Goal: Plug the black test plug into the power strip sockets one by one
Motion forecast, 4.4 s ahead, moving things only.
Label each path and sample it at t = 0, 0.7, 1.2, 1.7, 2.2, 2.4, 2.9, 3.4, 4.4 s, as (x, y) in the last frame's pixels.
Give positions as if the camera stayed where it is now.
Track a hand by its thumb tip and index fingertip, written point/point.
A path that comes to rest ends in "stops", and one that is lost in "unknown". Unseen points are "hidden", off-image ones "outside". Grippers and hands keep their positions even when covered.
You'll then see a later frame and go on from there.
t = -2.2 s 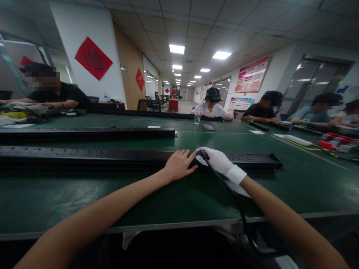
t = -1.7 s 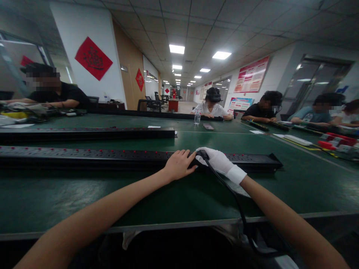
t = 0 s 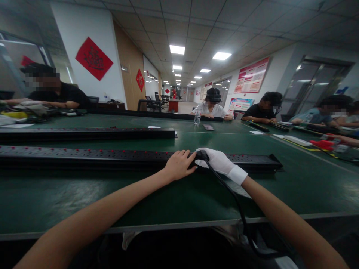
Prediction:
right hand: (198, 161)/(198, 151) (201, 164)/(198, 149) (200, 165)/(198, 149) (199, 163)/(198, 150) (203, 164)/(198, 149) (203, 163)/(199, 148) (204, 164)/(199, 148) (203, 164)/(199, 149) (198, 168)/(198, 149)

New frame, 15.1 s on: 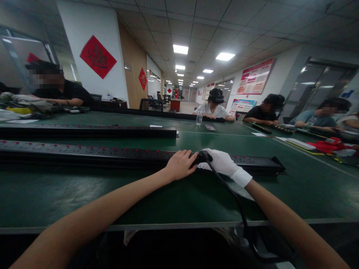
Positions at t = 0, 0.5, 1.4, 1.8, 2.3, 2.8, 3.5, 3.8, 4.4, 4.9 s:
black test plug with cable: (205, 157) (205, 157) (204, 157) (204, 157) (204, 157) (205, 157) (205, 156) (206, 155) (203, 152) (199, 148)
left hand: (197, 165)/(198, 153) (197, 165)/(198, 153) (197, 164)/(198, 153) (197, 165)/(198, 153) (197, 164)/(198, 153) (197, 165)/(198, 153) (198, 165)/(199, 153) (198, 165)/(199, 153) (199, 166)/(198, 153) (192, 163)/(186, 148)

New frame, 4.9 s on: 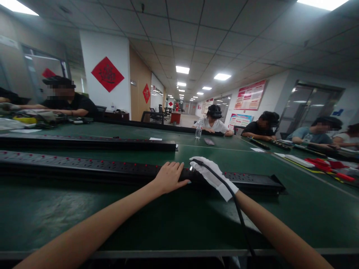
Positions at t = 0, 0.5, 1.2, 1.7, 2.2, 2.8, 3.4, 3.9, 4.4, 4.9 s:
black test plug with cable: (196, 164) (191, 166) (191, 167) (191, 167) (192, 167) (188, 168) (189, 170) (191, 169) (192, 169) (205, 171)
right hand: (194, 162)/(191, 158) (188, 167)/(188, 163) (189, 169)/(188, 162) (188, 169)/(188, 161) (188, 167)/(189, 162) (186, 168)/(190, 165) (187, 170)/(189, 166) (187, 169)/(188, 166) (187, 169)/(190, 168) (199, 170)/(201, 169)

